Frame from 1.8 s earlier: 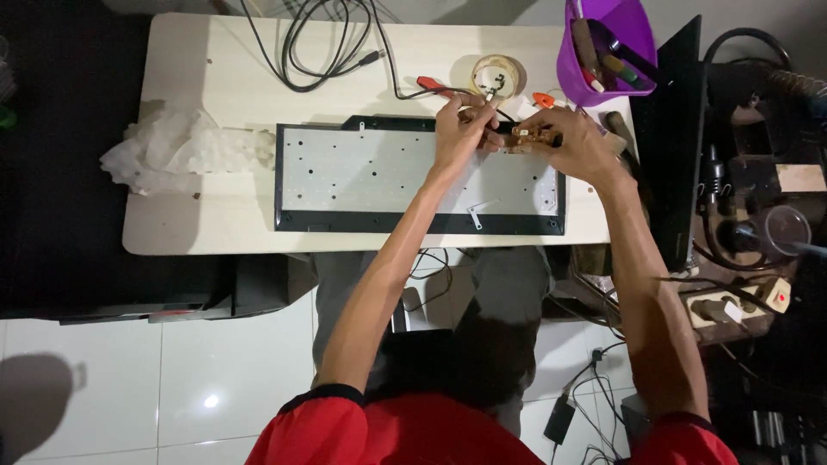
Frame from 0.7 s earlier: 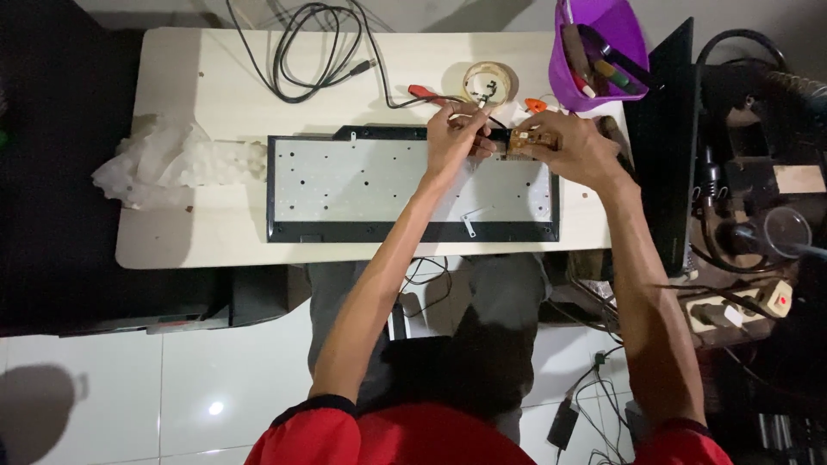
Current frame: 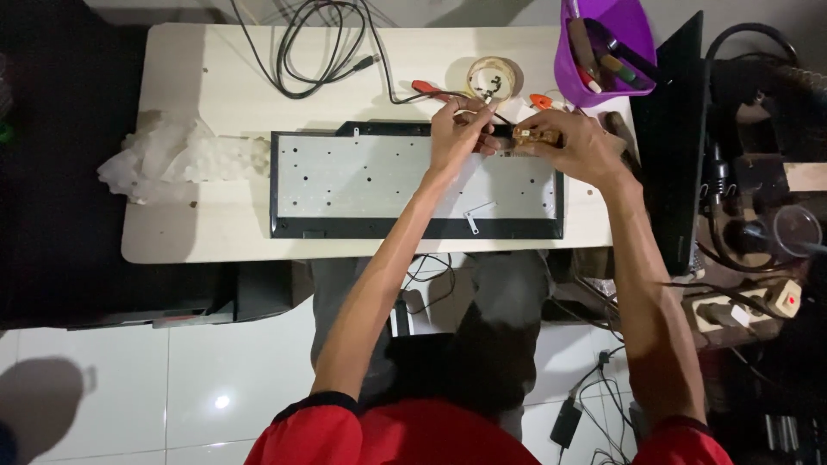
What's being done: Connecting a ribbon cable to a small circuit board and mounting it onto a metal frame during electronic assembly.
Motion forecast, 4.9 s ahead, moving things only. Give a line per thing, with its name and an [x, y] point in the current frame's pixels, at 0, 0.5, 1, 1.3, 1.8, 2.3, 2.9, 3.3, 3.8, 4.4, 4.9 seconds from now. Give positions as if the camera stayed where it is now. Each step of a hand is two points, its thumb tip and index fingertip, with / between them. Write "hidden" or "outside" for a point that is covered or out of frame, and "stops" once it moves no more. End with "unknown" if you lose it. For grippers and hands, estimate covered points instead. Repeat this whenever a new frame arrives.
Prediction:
small orange circuit board: [535, 136] [527, 139] [527, 139] [537, 135] [555, 133] [529, 139] stops
right hand: [525, 148]/[519, 125] [518, 151]/[511, 125] [517, 153]/[512, 129] [530, 140]/[527, 115] [551, 142]/[550, 113] [521, 148]/[514, 126] [524, 150]/[519, 129] stops

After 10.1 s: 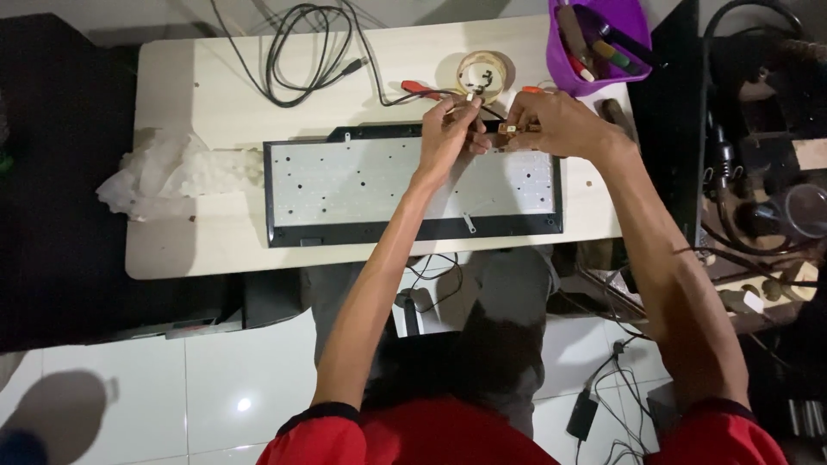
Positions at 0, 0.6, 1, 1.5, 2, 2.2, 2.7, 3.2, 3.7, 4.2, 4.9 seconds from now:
small orange circuit board: [517, 132] [516, 134] [543, 111] [562, 176] [548, 194] [547, 185] [548, 187] [576, 175] [579, 200] [541, 154] [534, 156]
thin metal retaining strip: hidden hidden hidden hidden [532, 197] [530, 190] [532, 193] [541, 205] [552, 218] hidden hidden
left hand: [480, 100]/[480, 103] [481, 100]/[481, 103] [479, 99]/[480, 105] [479, 99]/[480, 101] [482, 99]/[481, 103] [482, 96]/[483, 101] [484, 98]/[484, 101] [483, 98]/[482, 102] [483, 97]/[482, 102] [481, 99]/[478, 97] [496, 162]/[498, 149]
right hand: [511, 147]/[514, 124] [507, 150]/[509, 127] [534, 122]/[533, 103] [557, 170]/[553, 175] [539, 188]/[537, 195] [540, 180]/[534, 184] [542, 181]/[535, 191] [576, 162]/[572, 173] [590, 189]/[569, 216] [526, 165]/[534, 139] [521, 164]/[526, 133]

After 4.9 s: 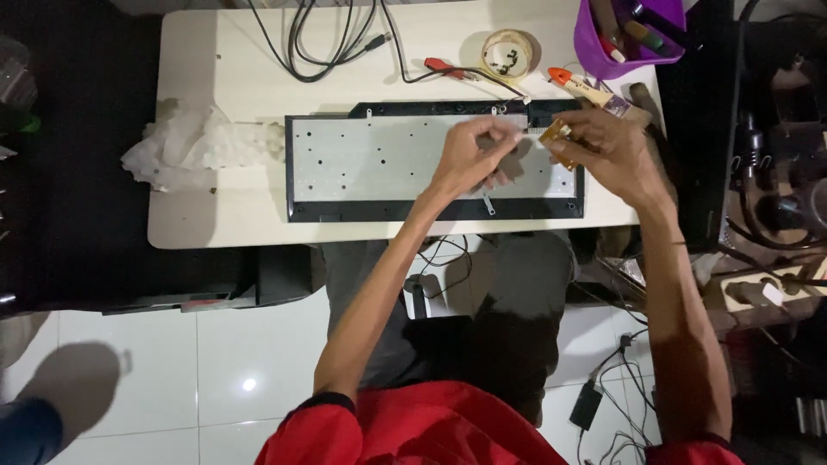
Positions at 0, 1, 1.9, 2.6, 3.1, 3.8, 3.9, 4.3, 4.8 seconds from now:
small orange circuit board: [560, 139] [506, 179] [520, 177] [518, 181] [524, 181] [515, 183] stops
thin metal retaining strip: hidden hidden [493, 157] [502, 153] [528, 127] [539, 125] [539, 127] [543, 125] [537, 127]
left hand: [522, 144]/[524, 131] [497, 174]/[499, 171] [478, 146]/[480, 138] [483, 140]/[487, 136] [518, 135]/[519, 136] [515, 139]/[521, 127] [518, 141]/[526, 128] [520, 138]/[518, 124] [518, 136]/[523, 122]
right hand: [546, 147]/[553, 115] [506, 170]/[502, 154] [519, 171]/[519, 150] [524, 167]/[531, 143] [539, 153]/[537, 143] [559, 131]/[556, 125] [559, 132]/[555, 126] [561, 132]/[559, 128] [558, 131]/[549, 128]

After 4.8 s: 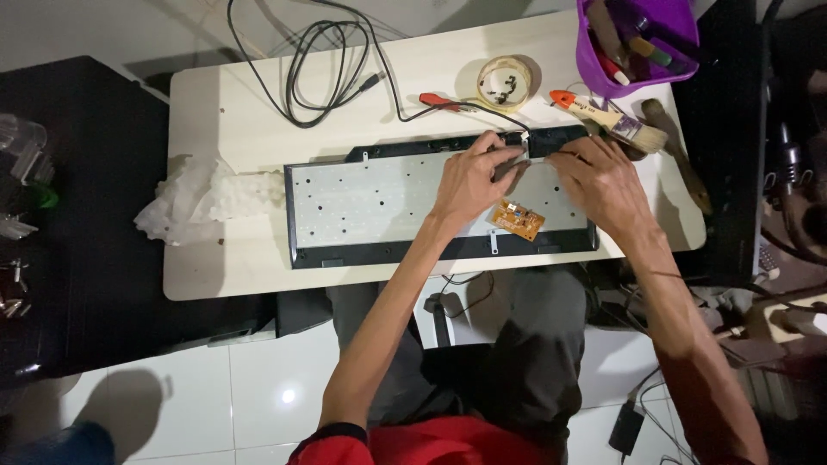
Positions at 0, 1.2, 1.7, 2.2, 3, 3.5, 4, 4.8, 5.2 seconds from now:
thin metal retaining strip: [536, 160] [544, 158] [545, 158] [551, 159] [554, 163] [550, 163] stops
left hand: [517, 171]/[521, 155] [524, 167]/[533, 153] [516, 173]/[529, 164] [515, 175]/[523, 171] [524, 173]/[530, 167] [525, 175]/[527, 171] [527, 174]/[523, 170] [524, 171]/[523, 147] [524, 168]/[519, 138]
right hand: [559, 164]/[549, 160] [572, 159]/[562, 157] [569, 159]/[562, 157] [571, 159]/[568, 152] [573, 167]/[575, 152] [572, 166]/[570, 157] [568, 165]/[570, 156] [573, 158]/[576, 148] [568, 157]/[571, 149]

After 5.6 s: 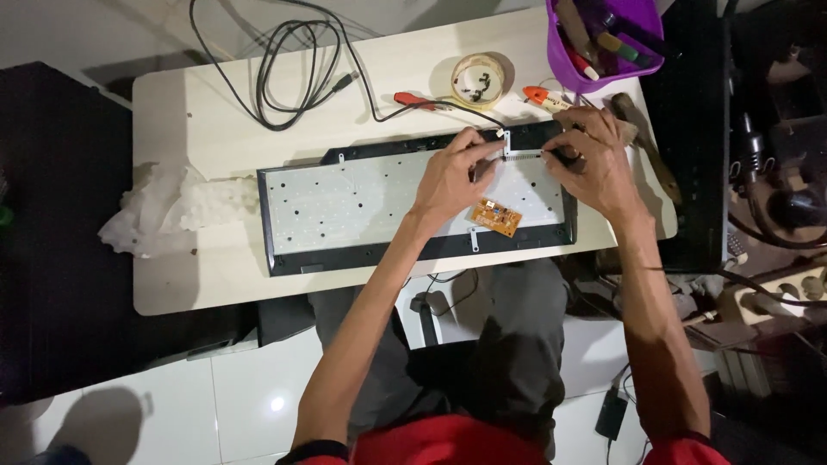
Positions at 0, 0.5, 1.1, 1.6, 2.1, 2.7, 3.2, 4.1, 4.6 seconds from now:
small orange circuit board: [496, 217] [496, 217] [496, 217] [496, 217] [496, 217] [496, 218] [537, 160] [519, 149] [519, 146]
thin metal retaining strip: [523, 152] [527, 154] [527, 152] [525, 154] [526, 167] [487, 176] hidden hidden hidden
left hand: [497, 164]/[504, 148] [496, 168]/[507, 160] [495, 168]/[511, 158] [495, 166]/[507, 152] [506, 165]/[507, 158] [479, 147]/[471, 166] [467, 166]/[456, 176] [482, 174]/[489, 169] [479, 176]/[501, 163]
right hand: [545, 154]/[547, 147] [548, 153]/[550, 147] [547, 152]/[548, 144] [548, 151]/[549, 144] [543, 174]/[548, 171] [494, 236]/[501, 209] [540, 181]/[542, 145] [529, 165]/[520, 130] [529, 158]/[519, 128]

